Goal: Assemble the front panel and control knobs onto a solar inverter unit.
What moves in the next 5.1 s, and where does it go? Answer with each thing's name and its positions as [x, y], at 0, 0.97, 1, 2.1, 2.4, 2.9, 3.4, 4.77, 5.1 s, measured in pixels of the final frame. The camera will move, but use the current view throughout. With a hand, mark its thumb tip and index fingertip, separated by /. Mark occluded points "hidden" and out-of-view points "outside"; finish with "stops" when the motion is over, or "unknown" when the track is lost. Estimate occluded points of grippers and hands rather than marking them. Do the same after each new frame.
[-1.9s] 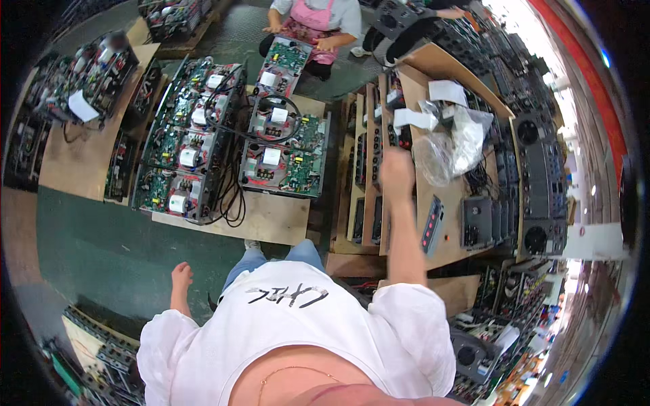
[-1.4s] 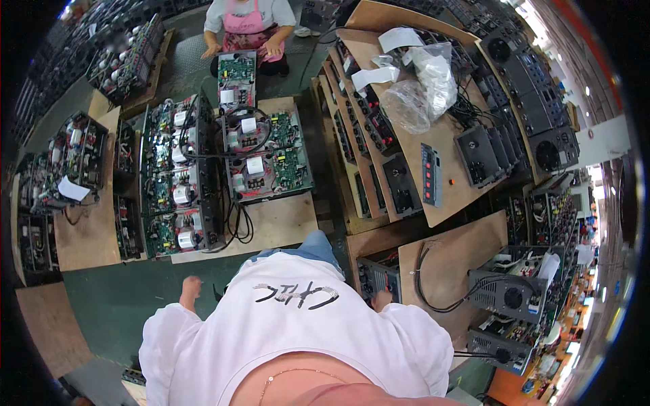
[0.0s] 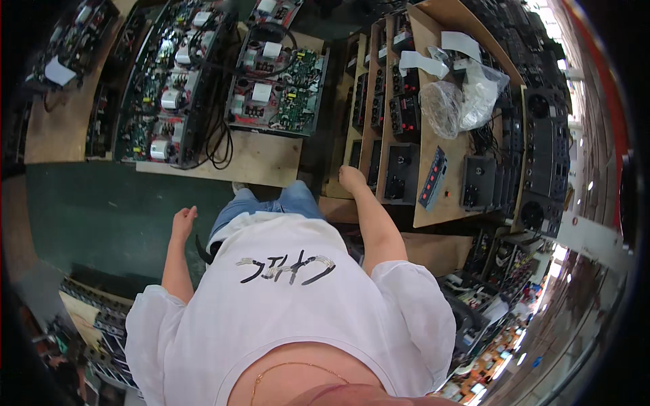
open inverter chassis with green circuit board: [274, 104] [277, 102] [277, 102] [261, 134] stops
left hand: [195, 210]/[194, 217] [259, 275]/[260, 277] [260, 276]/[260, 277] [255, 294]/[255, 296] [250, 289]/[251, 291] [247, 289]/[249, 291] [238, 280]/[239, 281] [216, 241]/[214, 238] [219, 236]/[219, 235]
right hand: [341, 173]/[342, 173] [321, 122]/[319, 120] [322, 122]/[319, 120] [280, 180]/[279, 179] [278, 183]/[276, 182] [275, 187]/[274, 184] [259, 151]/[259, 133] [416, 195]/[420, 198] [426, 196]/[428, 198]

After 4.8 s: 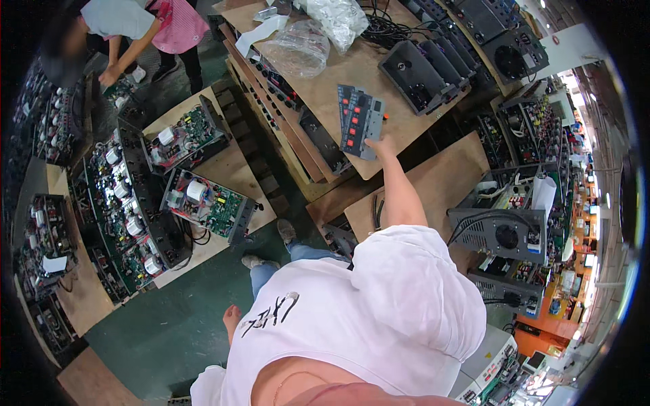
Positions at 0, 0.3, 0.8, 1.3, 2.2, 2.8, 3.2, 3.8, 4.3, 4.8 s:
gray front panel overlay with red buttons: [364, 125] [367, 122] [282, 196] [264, 226] [241, 253] [239, 258] [240, 256] [240, 256] [232, 253] [238, 253]
left hand: [233, 305]/[233, 304] [231, 301]/[232, 300] [228, 256]/[225, 248] [246, 262]/[250, 260] [245, 244]/[250, 240] [242, 252]/[249, 247] [246, 253]/[251, 247] [242, 250]/[249, 244] [240, 247]/[244, 243] [237, 243]/[244, 242]
right hand: [366, 142]/[375, 142] [374, 136]/[380, 136] [318, 183]/[311, 177] [285, 200]/[276, 196] [261, 240]/[242, 233] [259, 248]/[241, 245] [261, 248]/[242, 246] [259, 246]/[240, 243] [254, 244]/[235, 242] [251, 242]/[236, 241]

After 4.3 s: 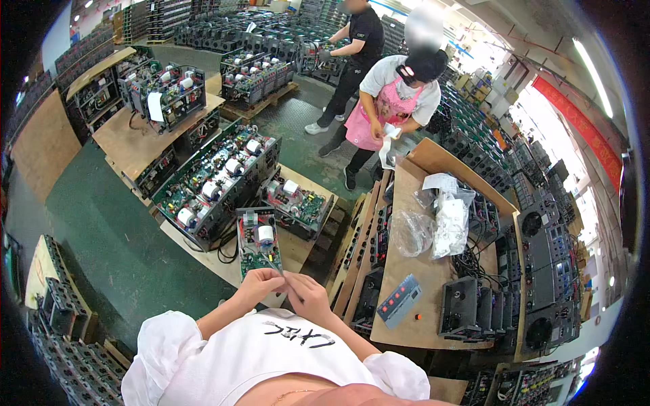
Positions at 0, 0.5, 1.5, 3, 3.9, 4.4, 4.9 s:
gray front panel overlay with red buttons: [279, 274] [282, 279] [280, 280] [214, 265] [208, 264] [236, 251] [281, 250]
white backing paper: hidden hidden [272, 276] hidden hidden hidden [274, 240]
clear plastic bag: [413, 232] [413, 232] [413, 232] [413, 231] [427, 195] [406, 197] [406, 197]
left hand: [281, 279]/[284, 282] [284, 276]/[285, 281] [277, 285]/[276, 285] [188, 249]/[198, 241] [180, 248]/[188, 240] [221, 241]/[228, 236] [271, 257]/[278, 245]
right hand: [291, 288]/[288, 273] [291, 285]/[287, 273] [298, 276]/[295, 274] [416, 240]/[420, 239] [452, 189]/[463, 181] [377, 202]/[374, 199] [284, 254]/[282, 252]

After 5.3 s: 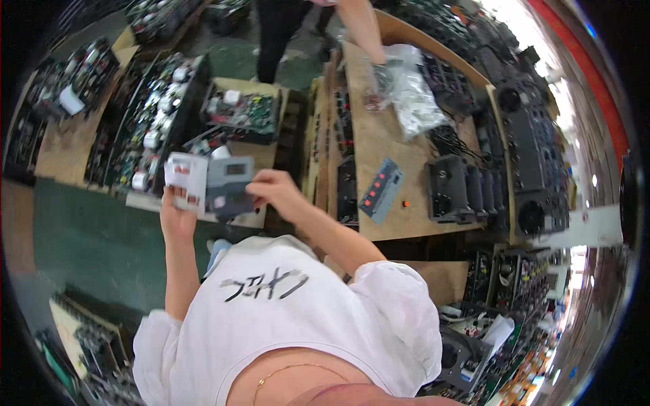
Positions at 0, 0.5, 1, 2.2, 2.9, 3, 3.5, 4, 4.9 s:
gray front panel overlay with red buttons: [230, 187] [295, 149] [268, 127] [211, 160] [219, 167] [223, 168] [215, 172] [203, 188] [192, 219]
white backing paper: [186, 182] [112, 222] [192, 216] [221, 221] [180, 217] [175, 218] [173, 222] [166, 213] [139, 253]
left hand: [166, 186]/[175, 171] [81, 234]/[85, 224] [184, 194]/[187, 183] [230, 210]/[239, 200] [217, 204]/[217, 196] [217, 205]/[216, 198] [211, 205]/[207, 205] [178, 216]/[173, 219] [148, 244]/[146, 245]
right hand: [252, 186]/[251, 188] [325, 158]/[324, 158] [294, 152]/[290, 151] [224, 185]/[223, 188] [231, 180]/[236, 183] [231, 181]/[235, 184] [224, 186]/[223, 185] [241, 181]/[238, 177] [238, 220]/[240, 216]

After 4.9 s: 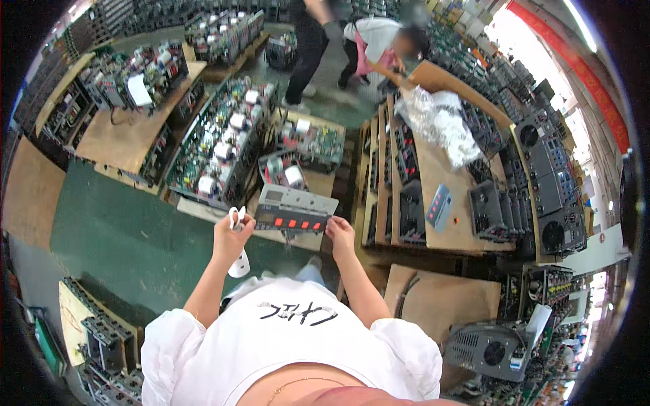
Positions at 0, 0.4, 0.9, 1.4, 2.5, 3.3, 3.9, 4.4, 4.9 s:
open inverter chassis with green circuit board: [284, 178] [284, 178] [284, 178] [284, 178] [293, 195] stops
gray front panel overlay with red buttons: [295, 210] [288, 258] [314, 231] [317, 204] [347, 176] [339, 180] [334, 185] [331, 185] [338, 186]
white backing paper: [238, 231] [246, 258] [273, 241] [279, 212] [271, 224] [281, 225] [283, 223] [281, 224] [266, 234]
left hand: [252, 223]/[249, 224] [252, 263]/[249, 262] [281, 245]/[277, 246] [283, 214]/[279, 212] [280, 221]/[281, 214] [285, 223]/[285, 222] [287, 222]/[286, 220] [285, 221]/[284, 219] [271, 228]/[263, 222]
right hand: [330, 221]/[330, 218] [322, 266]/[323, 266] [348, 231]/[349, 230] [345, 203]/[347, 203] [357, 201]/[356, 200] [337, 205]/[340, 203] [341, 204]/[343, 202] [340, 203]/[342, 202] [336, 203]/[341, 201]

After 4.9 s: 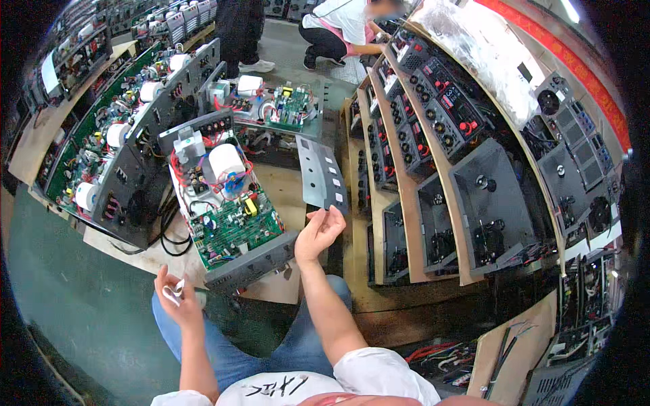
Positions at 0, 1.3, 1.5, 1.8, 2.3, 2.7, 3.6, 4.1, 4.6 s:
open inverter chassis with green circuit board: [229, 203] [240, 240] stops
gray front panel overlay with red buttons: [322, 176] [332, 264] [331, 275] [328, 282] [285, 285] [270, 285] [261, 269] stops
white backing paper: [176, 292] [262, 319] [261, 316] [263, 317] [221, 326] [213, 331] [202, 308] stops
left hand: [186, 278]/[167, 268] [262, 292]/[265, 286] [267, 291]/[265, 285] [270, 295]/[267, 291] [235, 312]/[229, 307] [223, 319]/[220, 318] [208, 294]/[206, 292] stops
right hand: [320, 213]/[331, 208] [391, 256]/[394, 250] [387, 266]/[390, 258] [384, 269]/[387, 261] [334, 267]/[339, 260] [318, 265]/[322, 262] [311, 248]/[313, 247] [308, 247]/[310, 245] [305, 245]/[307, 243]

